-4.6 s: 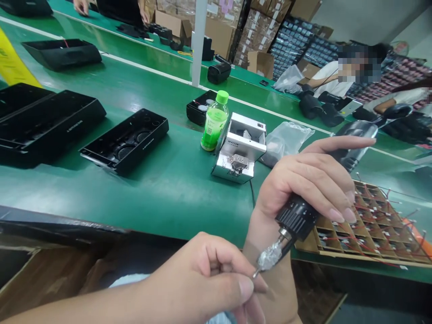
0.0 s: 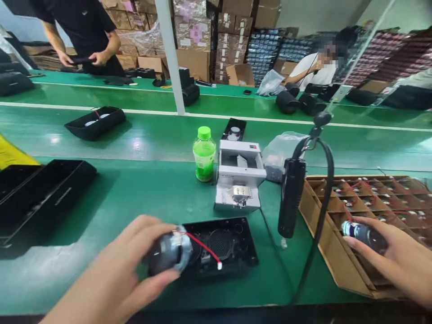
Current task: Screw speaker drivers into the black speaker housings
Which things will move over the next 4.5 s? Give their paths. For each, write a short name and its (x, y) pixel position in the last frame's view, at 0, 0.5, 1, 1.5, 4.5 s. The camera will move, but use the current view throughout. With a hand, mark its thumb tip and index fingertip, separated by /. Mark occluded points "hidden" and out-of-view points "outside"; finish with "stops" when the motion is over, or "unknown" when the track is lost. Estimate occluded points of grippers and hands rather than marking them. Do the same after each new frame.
black electric screwdriver: (292, 198) (292, 198) (292, 198) (292, 198) (325, 179)
round speaker driver with red wire: hidden (192, 244) (196, 246) (190, 246) (183, 235)
round speaker driver with red wire: (365, 237) (325, 238) (279, 240) (227, 241) (218, 238)

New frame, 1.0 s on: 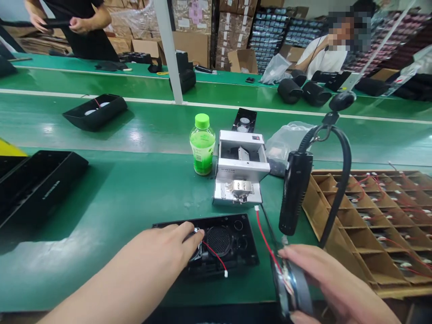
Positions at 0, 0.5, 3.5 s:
black electric screwdriver: (295, 193) (295, 193) (348, 175)
round speaker driver with red wire: (192, 246) (184, 246) (176, 236)
round speaker driver with red wire: (281, 237) (225, 239) (217, 235)
left hand: (171, 253)/(201, 238) (190, 243)/(200, 250) unknown

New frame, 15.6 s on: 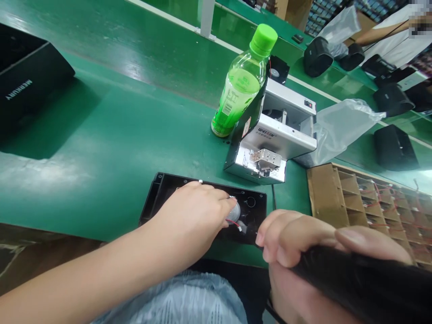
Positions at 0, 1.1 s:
left hand: (227, 218)/(234, 208) (218, 232)/(228, 225)

